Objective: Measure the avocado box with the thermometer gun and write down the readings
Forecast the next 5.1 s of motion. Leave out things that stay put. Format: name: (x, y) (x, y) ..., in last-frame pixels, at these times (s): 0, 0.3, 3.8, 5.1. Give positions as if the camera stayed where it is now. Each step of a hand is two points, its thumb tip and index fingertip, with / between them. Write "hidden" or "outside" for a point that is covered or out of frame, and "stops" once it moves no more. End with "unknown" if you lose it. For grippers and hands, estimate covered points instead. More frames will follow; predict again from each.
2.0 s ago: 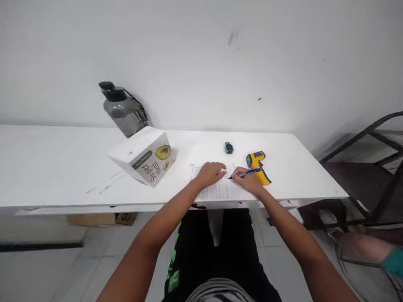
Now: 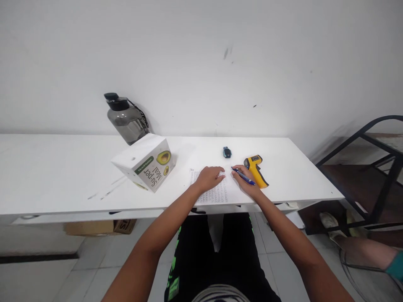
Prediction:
white avocado Super Meal box: (146, 163) (146, 163) (146, 163) (181, 189)
yellow thermometer gun: (255, 169) (255, 169) (255, 169) (225, 204)
blue pen: (243, 176) (242, 177) (225, 176) (233, 179)
right hand: (234, 172)/(233, 169) (233, 172)/(232, 168) (233, 175)/(231, 166) (227, 229)/(223, 208)

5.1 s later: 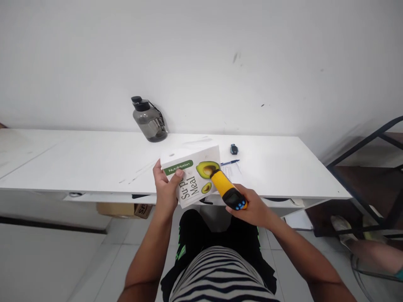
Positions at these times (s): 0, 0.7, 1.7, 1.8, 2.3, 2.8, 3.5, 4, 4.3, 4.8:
white avocado Super Meal box: (192, 175) (198, 183) (161, 160) stops
yellow thermometer gun: (227, 190) (228, 207) (240, 182) (239, 183) (236, 183) (247, 168) (255, 162) (258, 166) stops
blue pen: (229, 163) (229, 163) (229, 163) (229, 163) (229, 163) (229, 163) (229, 163) (222, 166) (229, 163) (249, 169)
left hand: (180, 169)/(165, 158) (189, 192)/(175, 171) (168, 167)/(143, 164) (168, 167)/(143, 164) (168, 167)/(143, 165) (168, 167)/(143, 164) (167, 167)/(143, 164) (174, 173)/(136, 173) (238, 212)/(235, 189) (237, 201)/(239, 189)
right hand: (228, 208)/(225, 193) (227, 224)/(225, 206) (230, 192)/(234, 183) (229, 193)/(233, 184) (227, 192)/(231, 182) (244, 179)/(251, 168) (252, 169)/(258, 163) (233, 165)/(229, 163) (234, 159)/(235, 155) (237, 167)/(235, 176)

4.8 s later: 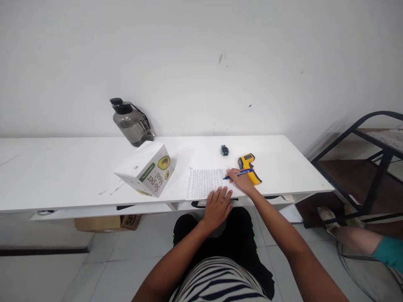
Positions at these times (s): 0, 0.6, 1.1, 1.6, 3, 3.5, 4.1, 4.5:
right hand: (228, 169)/(227, 178) (227, 172)/(230, 181) (228, 171)/(231, 181) (228, 172)/(231, 181) (229, 171)/(230, 180) (229, 169)/(229, 177) (229, 167)/(226, 173) (227, 170)/(226, 170)

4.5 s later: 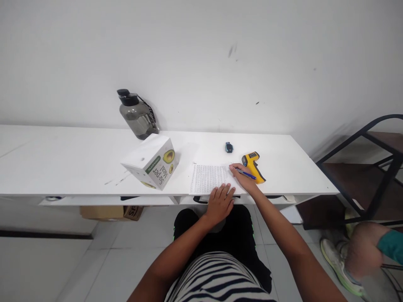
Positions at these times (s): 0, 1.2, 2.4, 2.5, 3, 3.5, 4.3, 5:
yellow thermometer gun: (253, 165) (253, 165) (253, 165) (253, 165) (253, 165) (251, 161) (249, 162) (260, 158)
blue pen: (244, 173) (217, 170) stops
right hand: (232, 166)/(230, 167) (229, 170)/(225, 169) (227, 171)/(224, 166) (226, 171)/(224, 166) (227, 171)/(224, 166) (242, 165)/(243, 160) (245, 169)/(253, 164) (254, 161)/(256, 162)

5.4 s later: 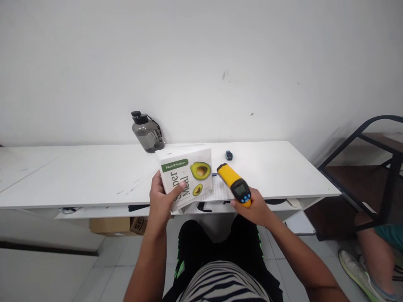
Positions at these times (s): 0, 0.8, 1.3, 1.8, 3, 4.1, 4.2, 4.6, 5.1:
white avocado Super Meal box: (186, 176) (196, 183) (196, 183) (165, 166) (164, 170) stops
yellow thermometer gun: (234, 185) (228, 204) (230, 203) (233, 190) (232, 185) (243, 164) (242, 163) (245, 167) (245, 167)
blue pen: (215, 174) (215, 174) (215, 174) (215, 174) (215, 174) (215, 174) (215, 174) (216, 169) (243, 179)
left hand: (183, 182)/(168, 169) (194, 202)/(171, 178) (195, 201)/(174, 179) (175, 176)/(151, 171) (176, 183)/(148, 179) (175, 183)/(150, 179) (175, 183)/(150, 179) (176, 181)/(145, 178) (226, 206)/(226, 191)
right hand: (232, 202)/(235, 197) (232, 226)/(224, 209) (231, 224)/(227, 209) (228, 206)/(229, 192) (226, 198)/(227, 189) (241, 171)/(247, 166) (239, 170)/(244, 165) (227, 173)/(227, 173) (233, 174)/(231, 180)

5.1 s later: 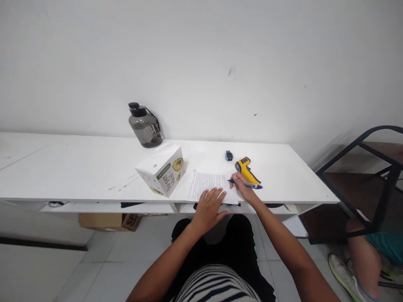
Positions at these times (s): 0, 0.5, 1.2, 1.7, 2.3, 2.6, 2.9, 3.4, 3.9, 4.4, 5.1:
blue pen: (246, 184) (239, 181) (238, 179) (238, 179) (238, 179) (238, 178) (238, 178) (239, 178) stops

